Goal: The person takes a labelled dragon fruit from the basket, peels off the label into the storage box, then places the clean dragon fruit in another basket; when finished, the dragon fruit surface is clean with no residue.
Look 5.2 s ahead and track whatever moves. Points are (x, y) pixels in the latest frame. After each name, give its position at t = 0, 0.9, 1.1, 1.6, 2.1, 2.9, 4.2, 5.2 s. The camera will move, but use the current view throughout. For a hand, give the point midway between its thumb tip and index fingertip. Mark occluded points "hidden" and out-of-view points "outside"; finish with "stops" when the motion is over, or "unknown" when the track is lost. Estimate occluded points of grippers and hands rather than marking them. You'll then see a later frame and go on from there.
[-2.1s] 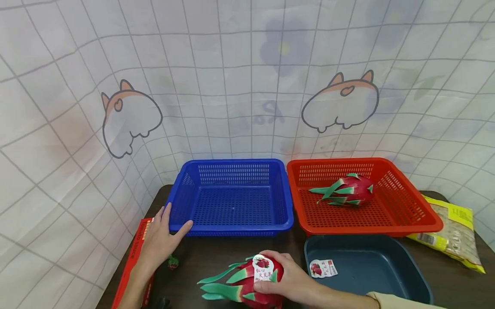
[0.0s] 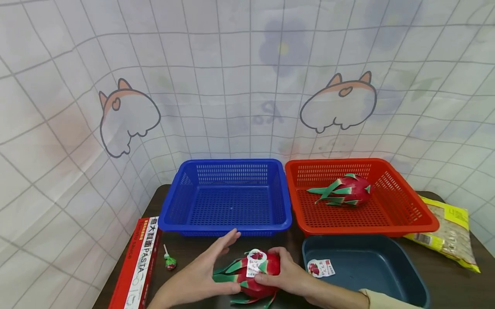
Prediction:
white and red fruit label: (256, 263) (256, 263) (255, 263) (255, 264) (255, 265) (255, 264) (259, 259) (271, 252)
left hand: (238, 249) (254, 263) stops
right hand: (262, 259) (262, 259) (261, 258) (253, 252) (253, 247) (255, 245) (258, 243) (279, 239)

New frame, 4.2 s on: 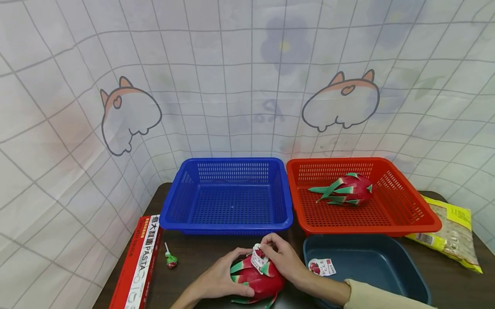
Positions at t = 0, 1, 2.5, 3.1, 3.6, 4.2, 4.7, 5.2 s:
white and red fruit label: (260, 258) (272, 251) (349, 266) stops
right hand: (259, 242) (279, 238) (350, 260) (348, 262) (346, 260) (353, 253) (399, 225) (412, 205)

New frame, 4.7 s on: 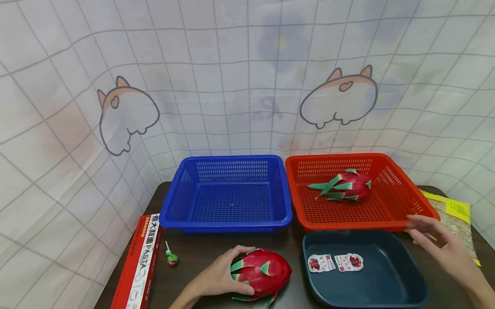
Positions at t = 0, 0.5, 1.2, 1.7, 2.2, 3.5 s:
red dragon fruit with green scales: (259, 274) (260, 274) (261, 277) (263, 278) (262, 265) (354, 202)
left hand: (254, 261) (253, 262) (256, 267) (258, 266) (256, 256) (342, 197)
right hand: (397, 220) (411, 201) stops

